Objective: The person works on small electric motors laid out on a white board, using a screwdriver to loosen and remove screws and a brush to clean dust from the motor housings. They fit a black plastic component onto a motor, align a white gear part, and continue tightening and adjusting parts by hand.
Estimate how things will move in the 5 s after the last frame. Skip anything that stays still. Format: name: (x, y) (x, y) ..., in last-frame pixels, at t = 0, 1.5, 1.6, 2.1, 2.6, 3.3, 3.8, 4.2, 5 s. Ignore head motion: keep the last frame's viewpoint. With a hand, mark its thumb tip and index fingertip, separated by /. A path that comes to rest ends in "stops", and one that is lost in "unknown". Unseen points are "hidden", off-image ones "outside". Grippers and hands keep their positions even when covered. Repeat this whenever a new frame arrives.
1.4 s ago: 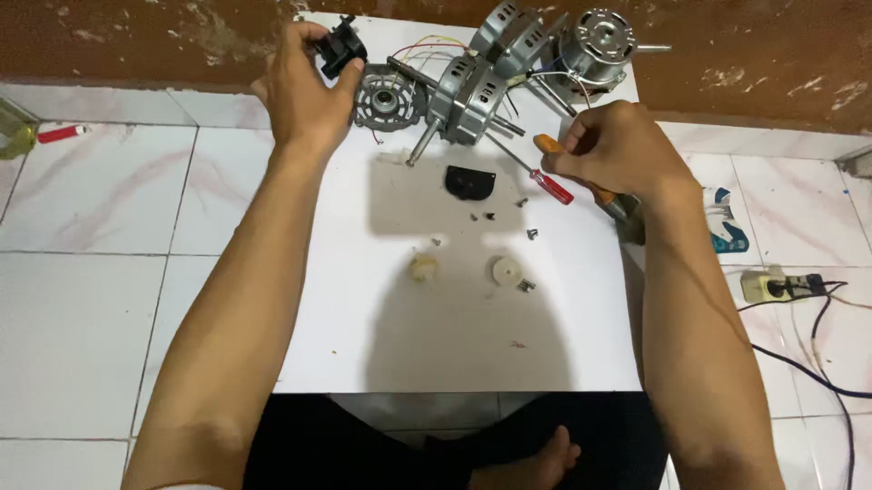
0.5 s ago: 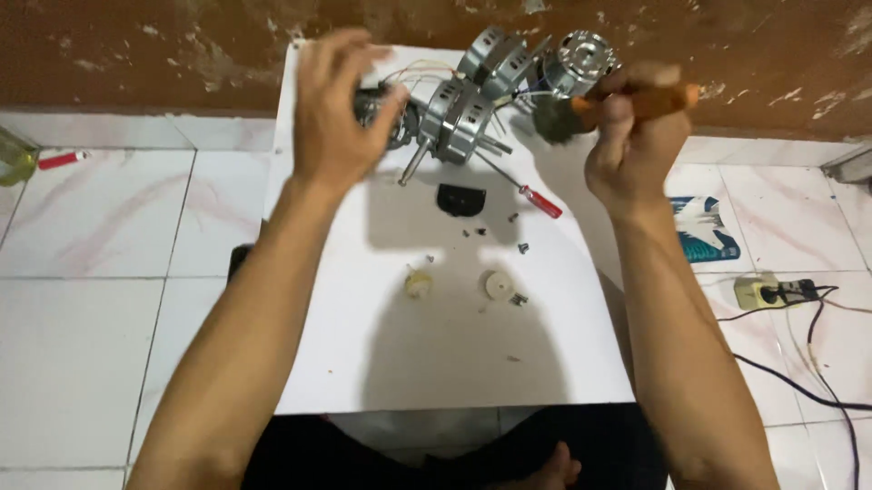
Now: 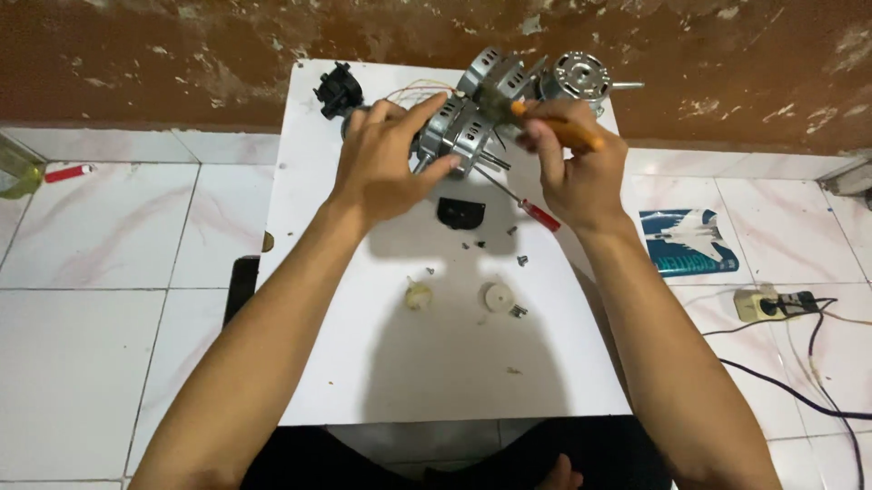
black plastic gearbox housing: (338, 90) (338, 90) (338, 90) (338, 90) (342, 91) (336, 79) (377, 111) (448, 142) (481, 142)
orange-handled brush: (540, 120) (559, 162) (550, 170) (530, 184) (596, 202) stops
left hand: (452, 168)/(444, 99) (450, 155)/(437, 93) (449, 155)/(436, 94) (411, 110)/(403, 81) (360, 112)/(324, 59) (301, 65)/(321, 47) (307, 87)/(358, 70) (435, 131)/(446, 103) (464, 169)/(466, 105)
right hand: (524, 119)/(526, 114) (528, 171)/(563, 175) (524, 182)/(561, 178) (532, 152)/(549, 153) (518, 150)/(535, 157) (553, 118)/(556, 114) (554, 104)/(584, 79) (449, 178)/(491, 119) (466, 173)/(504, 101)

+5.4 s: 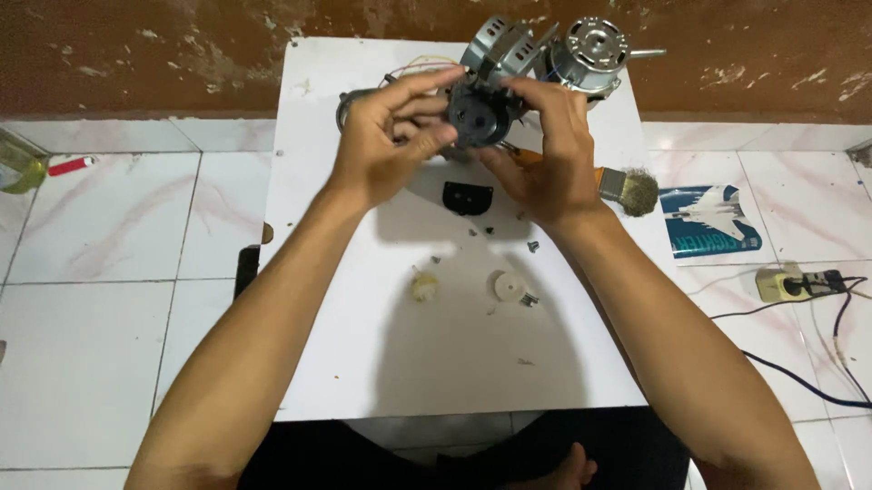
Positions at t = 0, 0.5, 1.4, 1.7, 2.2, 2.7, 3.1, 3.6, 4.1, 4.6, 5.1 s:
black plastic gearbox housing: (480, 113) (500, 105) (502, 108) (481, 117) (499, 119) (505, 100) (516, 89) (515, 89) (508, 97) (492, 99) (465, 108)
short white plastic shaft: hidden hidden (394, 126) (418, 113) (437, 118) (456, 123) (462, 120) (460, 111) (456, 106) (454, 107) (461, 114)
left hand: (456, 136)/(455, 71) (358, 159)/(375, 165) (379, 148)/(389, 88) (418, 128)/(427, 105) (446, 117)/(450, 93) (460, 133)/(458, 114) (454, 134)/(457, 116) (454, 130)/(458, 100) (444, 107)/(451, 91) (442, 113)/(447, 92) (441, 118)/(452, 95)
right hand: (475, 149)/(507, 83) (474, 139)/(521, 76) (474, 139)/(519, 79) (465, 150)/(499, 88) (473, 144)/(533, 101) (486, 136)/(532, 71) (503, 125)/(544, 62) (500, 124)/(545, 64) (494, 134)/(532, 82) (491, 134)/(528, 85) (472, 137)/(515, 83)

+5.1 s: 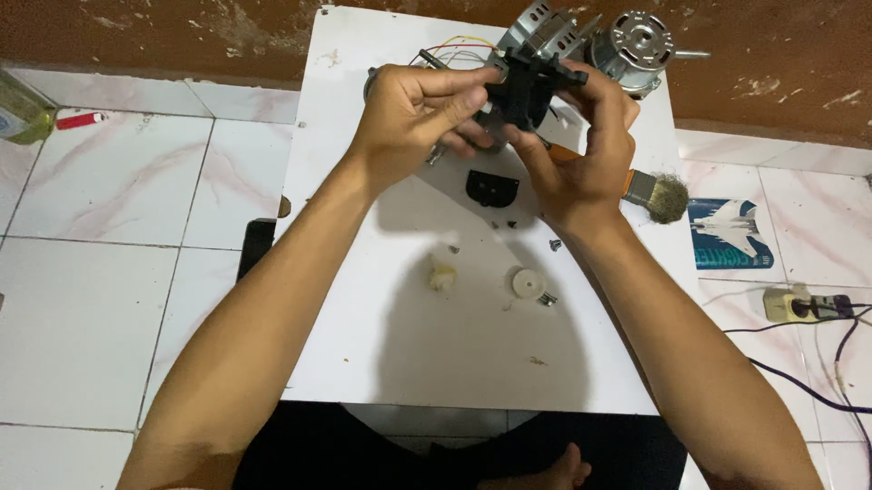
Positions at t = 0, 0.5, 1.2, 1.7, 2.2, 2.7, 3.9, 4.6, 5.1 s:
black plastic gearbox housing: (526, 90) (516, 100) (470, 33) (445, 24) (445, 25) (449, 26) (488, 76) (456, 32) (461, 34)
yellowish gear on a white spindle: (441, 278) (441, 278) (441, 278) (441, 278) (434, 251) (433, 248) (519, 91) (484, 170) (470, 218)
short white plastic shaft: (500, 98) (508, 106) (463, 47) (441, 27) (441, 26) (445, 29) (485, 74) (452, 37) (454, 40)
left hand: (480, 101)/(492, 77) (489, 152)/(503, 98) (456, 67)/(456, 30) (441, 55)/(423, 17) (440, 50)/(422, 23) (443, 51)/(428, 23) (480, 114)/(460, 61) (450, 69)/(428, 29) (454, 74)/(430, 30)
right hand: (508, 124)/(563, 70) (503, 125)/(547, 71) (522, 120)/(563, 84) (469, 315)/(506, 270) (468, 276)/(476, 263) (469, 267)/(463, 246) (538, 106)/(558, 104) (500, 172)/(517, 177) (500, 227)/(510, 210)

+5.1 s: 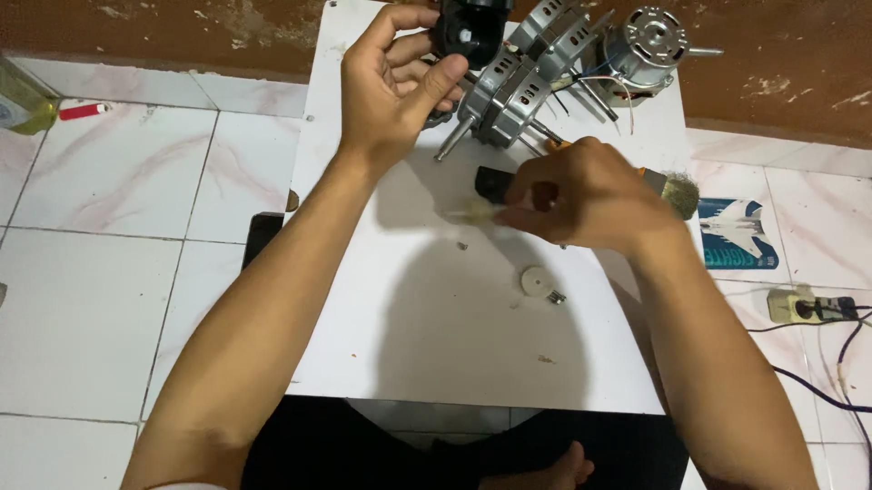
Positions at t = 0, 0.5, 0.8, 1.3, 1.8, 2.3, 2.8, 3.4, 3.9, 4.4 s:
black plastic gearbox housing: (471, 30) (472, 32) (474, 31) (498, 72) (521, 90) (519, 84) (519, 77) (523, 77) (518, 75) (515, 74)
white plastic gear wheel: (537, 282) (537, 282) (533, 274) (566, 132) (547, 105) (521, 92) (521, 84) (520, 84) (517, 80) (506, 79)
yellowish gear on a white spindle: (477, 214) (501, 239) stops
short white plastic shaft: (465, 35) (466, 40) (468, 38) (491, 76) (513, 93) hidden hidden hidden hidden hidden
left hand: (464, 69)/(440, 25) (462, 71)/(443, 29) (465, 72)/(446, 28) (492, 114)/(473, 61) (512, 140)/(490, 90) (506, 136)/(488, 91) (504, 131)/(485, 79) (508, 134)/(491, 79) (502, 125)/(487, 70) (488, 91)/(497, 45)
right hand: (505, 224)/(515, 207) (544, 315)/(551, 281) (546, 301)/(540, 280) (574, 158)/(571, 113) (538, 131)/(567, 90) (522, 127)/(555, 77) (531, 116)/(532, 103) (530, 120)/(526, 97) (518, 131)/(518, 92) (519, 126)/(504, 96)

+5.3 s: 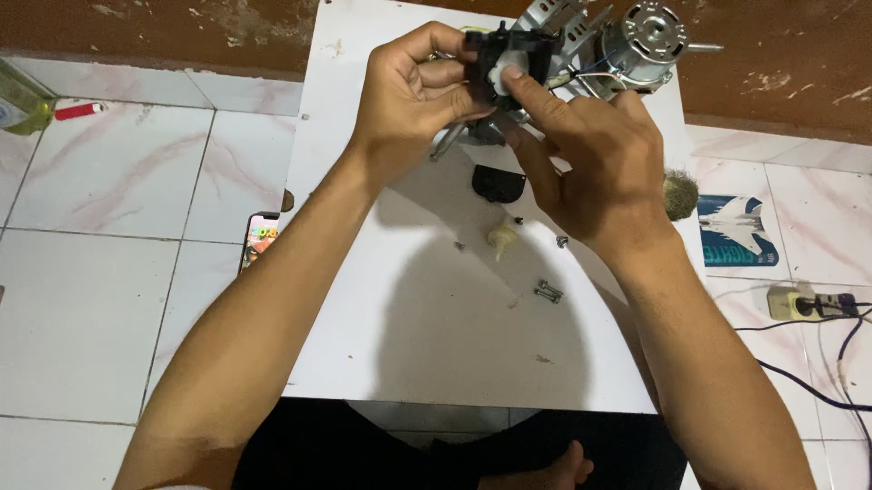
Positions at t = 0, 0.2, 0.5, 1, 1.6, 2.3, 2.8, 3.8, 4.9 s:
black plastic gearbox housing: (511, 65) (501, 74) (507, 76) (516, 67) (528, 72) (514, 82) (486, 75) (508, 105) (520, 107)
white plastic gear wheel: (510, 71) (505, 79) (508, 81) (517, 71) (524, 78) (510, 89) (486, 81) (509, 113) hidden
left hand: (487, 96)/(476, 62) (490, 102)/(474, 76) (490, 102)/(475, 77) (490, 98)/(492, 71) (495, 116)/(503, 87) (498, 134)/(500, 97) (479, 111)/(481, 87) (488, 120)/(496, 84) (486, 123)/(503, 103)
right hand: (512, 121)/(513, 80) (519, 124)/(517, 80) (512, 133)/(512, 88) (514, 128)/(516, 85) (533, 112)/(526, 91) (525, 121)/(516, 97) (488, 252)/(490, 232) (529, 120)/(535, 113) (527, 118)/(529, 117)

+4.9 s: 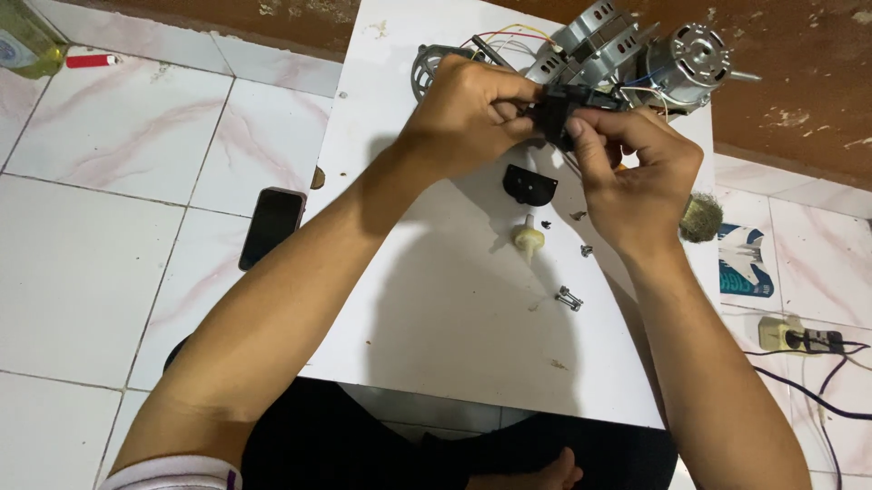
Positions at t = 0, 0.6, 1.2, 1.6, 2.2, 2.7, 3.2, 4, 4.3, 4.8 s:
black plastic gearbox housing: (570, 113) (573, 118) (572, 119) (569, 116) (548, 95) (526, 62) (516, 49) (526, 67) (529, 70) (528, 76)
red-handled screwdriver: hidden hidden hidden hidden (598, 195) (622, 178) (714, 91) (632, 111) stops
white plastic gear wheel: hidden hidden hidden hidden (549, 98) (529, 66) (517, 53) (524, 71) (526, 75) (526, 81)
small metal screw: hidden hidden hidden hidden hidden (529, 65) (517, 56) (526, 74) (530, 77) (530, 83)
left hand: (533, 125)/(555, 107) (540, 135)/(556, 108) (543, 134)/(555, 112) (536, 130)/(558, 103) (507, 99)/(536, 79) (494, 78)/(513, 44) (497, 78)/(500, 38) (496, 84)/(503, 49) (497, 82)/(505, 52) (494, 88)/(512, 62)
right hand: (573, 125)/(576, 125) (580, 127)/(583, 140) (579, 130)/(582, 139) (573, 135)/(580, 134) (616, 128)/(621, 139) (601, 206)/(627, 191) (695, 83)/(720, 69) (623, 113)/(636, 104) stops

